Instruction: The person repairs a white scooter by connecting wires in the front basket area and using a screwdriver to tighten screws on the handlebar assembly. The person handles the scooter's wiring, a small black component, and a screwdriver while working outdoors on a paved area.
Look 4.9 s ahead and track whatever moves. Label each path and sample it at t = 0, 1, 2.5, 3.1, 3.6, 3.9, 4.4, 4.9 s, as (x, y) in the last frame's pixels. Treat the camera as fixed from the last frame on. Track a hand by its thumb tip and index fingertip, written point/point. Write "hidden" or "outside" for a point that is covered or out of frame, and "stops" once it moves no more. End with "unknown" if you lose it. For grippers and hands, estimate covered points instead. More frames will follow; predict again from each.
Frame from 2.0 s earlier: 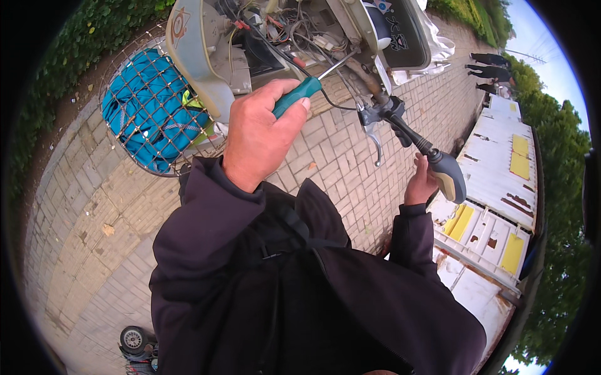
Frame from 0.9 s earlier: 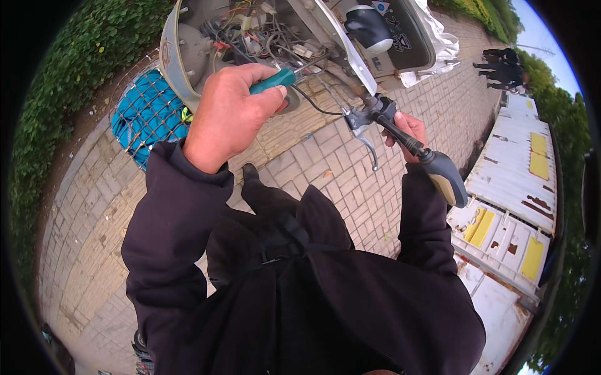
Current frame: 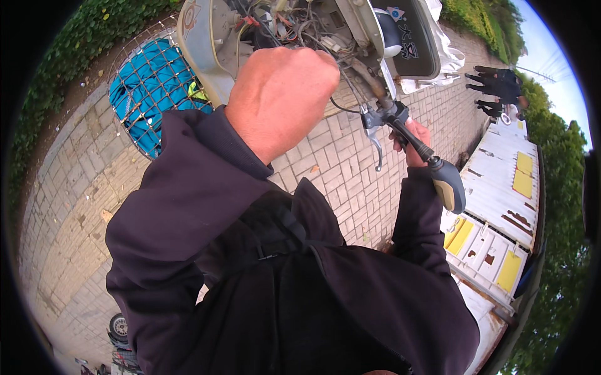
teal-handled screwdriver: hidden (320, 65) (236, 114) (332, 159) (325, 151) (366, 141) (336, 158) (324, 164)
left hand: (315, 83)/(307, 69) (316, 74)/(304, 74) (223, 157)/(233, 106) (293, 43)/(309, 16) (306, 35)/(341, 15) (317, 8)/outside (349, 1)/outside (359, 1)/(356, 0)
right hand: (410, 118)/(393, 127) (409, 118)/(393, 128) (333, 177)/(312, 171) (314, 160)/(300, 164) (314, 158)/(308, 164) (351, 142)/(340, 145) (332, 157)/(316, 155) (325, 164)/(307, 161)

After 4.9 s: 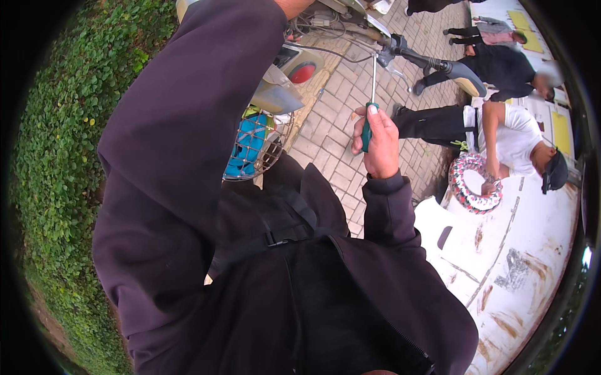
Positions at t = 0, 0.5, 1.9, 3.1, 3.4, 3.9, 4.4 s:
teal-handled screwdriver: (372, 108) (373, 111) (273, 34) (258, 10) (260, 9) (246, 1) outside
left hand: outside outside (294, 82)/(272, 39) (261, 15)/(248, 18) (260, 17)/(250, 10) (245, 10)/(238, 8) (243, 7)/(232, 10)
right hand: (373, 108)/(358, 112) (376, 109)/(360, 115) (284, 29)/(263, 40) outside/(247, 5) outside/(248, 2) outside/(242, 5) outside/(239, 1)

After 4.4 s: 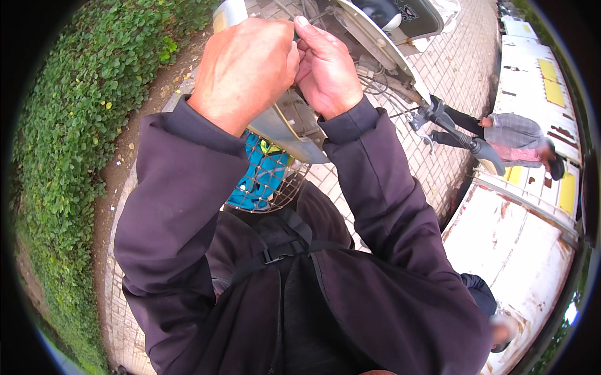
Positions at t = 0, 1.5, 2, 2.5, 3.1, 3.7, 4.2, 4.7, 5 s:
teal-handled screwdriver: (295, 36) hidden hidden (284, 83) (259, 158) (275, 163) (370, 143) (371, 133) (368, 126)
left hand: (289, 46)/(276, 45) (295, 50)/(291, 45) (293, 53)/(288, 47) (277, 106)/(273, 73) (257, 182)/(256, 143) (268, 186)/(266, 152) (369, 157)/(370, 133) (373, 143)/(372, 119) (366, 144)/(376, 119)
right hand: (305, 20)/(285, 33) (316, 25)/(294, 25) (315, 27)/(289, 25) (334, 59)/(314, 61) (379, 126)/(398, 97) (327, 94)/(335, 53) (379, 142)/(360, 139) (379, 125)/(365, 127) (384, 116)/(367, 117)

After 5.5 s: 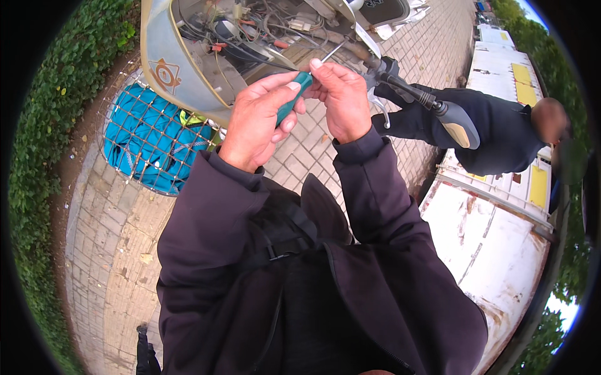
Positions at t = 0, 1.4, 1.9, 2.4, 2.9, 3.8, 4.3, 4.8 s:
teal-handled screwdriver: (303, 81) (305, 86) (306, 89) (306, 89) (306, 83) (316, 85) stops
left hand: (293, 87)/(303, 78) (302, 101)/(298, 81) (304, 102)/(307, 92) (305, 102)/(306, 89) (308, 92)/(302, 76) (314, 105)/(302, 87) (311, 115)/(305, 87) (310, 109)/(303, 87)
right hand: (316, 62)/(305, 73) (312, 64)/(312, 80) (314, 67)/(314, 84) (313, 67)/(314, 84) (318, 62)/(313, 80) (327, 61)/(318, 75) (335, 59)/(320, 71) (332, 58)/(320, 71)

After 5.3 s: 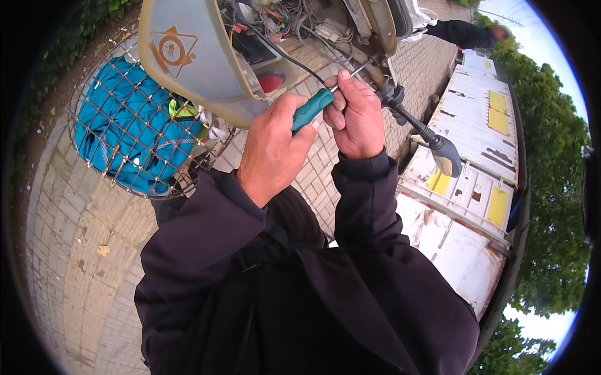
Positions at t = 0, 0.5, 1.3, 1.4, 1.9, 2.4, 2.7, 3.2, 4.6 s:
teal-handled screwdriver: (323, 97) (328, 103) (324, 100) (321, 103) (315, 105) (255, 151) (211, 159) (129, 160) (129, 196)
left hand: (313, 122)/(313, 113) (313, 127)/(311, 120) (315, 134)/(302, 112) (308, 136)/(298, 130) (292, 119)/(308, 139) (230, 185)/(237, 187) (188, 197)/(195, 198) (111, 197)/(124, 194) (141, 237)/(144, 203)
right hand: (347, 74)/(330, 85) (347, 74)/(330, 86) (344, 76)/(332, 88) (343, 75)/(330, 90) (373, 69)/(357, 68) (363, 62)/(357, 65) (360, 60)/(356, 65) (357, 67)/(352, 72) (305, 162)/(299, 159)

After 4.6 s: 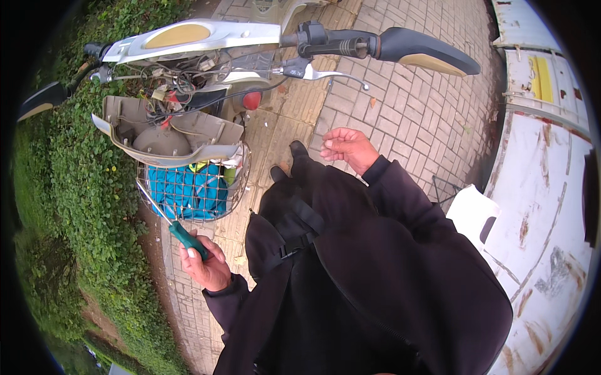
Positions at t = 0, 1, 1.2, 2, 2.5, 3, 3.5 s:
teal-handled screwdriver: (177, 230) (340, 211) (358, 209) (427, 171) (384, 178) (352, 218) (254, 214)
left hand: (188, 248)/(191, 230) (347, 213)/(351, 215) (370, 211)/(372, 210) (434, 168)/(437, 167) (396, 181)/(396, 180) (368, 224)/(359, 221) (281, 228)/(259, 224)
right hand: (331, 138)/(326, 137) (332, 64)/(332, 66) (304, 58)/(305, 58) (266, 63)/(264, 65) (343, 83)/(342, 85) (354, 191)/(352, 193) (257, 215)/(249, 213)

